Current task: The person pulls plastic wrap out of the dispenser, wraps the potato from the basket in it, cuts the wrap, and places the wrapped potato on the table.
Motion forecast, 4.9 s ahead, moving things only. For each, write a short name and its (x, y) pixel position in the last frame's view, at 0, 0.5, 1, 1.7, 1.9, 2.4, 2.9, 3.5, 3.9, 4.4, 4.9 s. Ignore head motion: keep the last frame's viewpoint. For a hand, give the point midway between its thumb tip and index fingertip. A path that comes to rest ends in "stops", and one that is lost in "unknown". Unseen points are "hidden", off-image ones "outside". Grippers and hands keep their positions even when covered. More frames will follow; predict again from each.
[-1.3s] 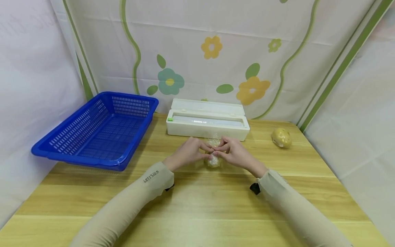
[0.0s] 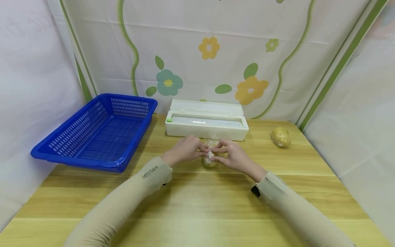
left hand: (209, 155) (210, 156) (209, 154) (206, 156) (205, 157) (208, 168) (208, 160) (208, 153) stops

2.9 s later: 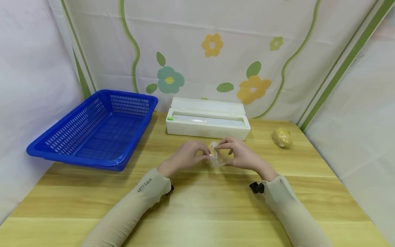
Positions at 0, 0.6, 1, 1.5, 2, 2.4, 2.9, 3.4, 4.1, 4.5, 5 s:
left hand: (210, 159) (210, 153) (210, 153) (208, 155) (208, 153) (209, 151) (212, 159) (210, 155) (210, 155) (213, 155) (214, 153)

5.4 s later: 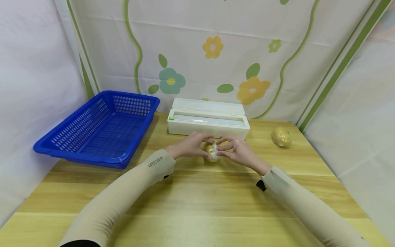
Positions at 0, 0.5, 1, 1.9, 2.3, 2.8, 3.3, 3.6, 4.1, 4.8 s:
potato in clear plastic wrap: (212, 152) (212, 153) (212, 152) (211, 152) (211, 152) (210, 153) (209, 150) (210, 147) (208, 160) (208, 155)
left hand: (213, 148) (213, 149) (213, 149) (213, 149) (212, 149) (212, 148) (209, 152) (211, 148) (210, 147) (209, 161)

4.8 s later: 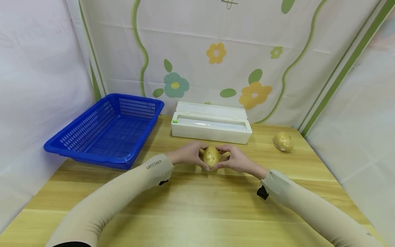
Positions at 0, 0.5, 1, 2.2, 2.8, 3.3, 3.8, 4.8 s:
potato in clear plastic wrap: (211, 157) (209, 156) (209, 156) (208, 157) (208, 158) (210, 155) (232, 150) (264, 146)
left hand: (211, 163) (207, 165) (208, 162) (209, 158) (201, 152) (199, 151) (202, 152) (204, 156)
right hand: (214, 158) (212, 155) (212, 156) (212, 157) (208, 158) (210, 155) (232, 151) (266, 145)

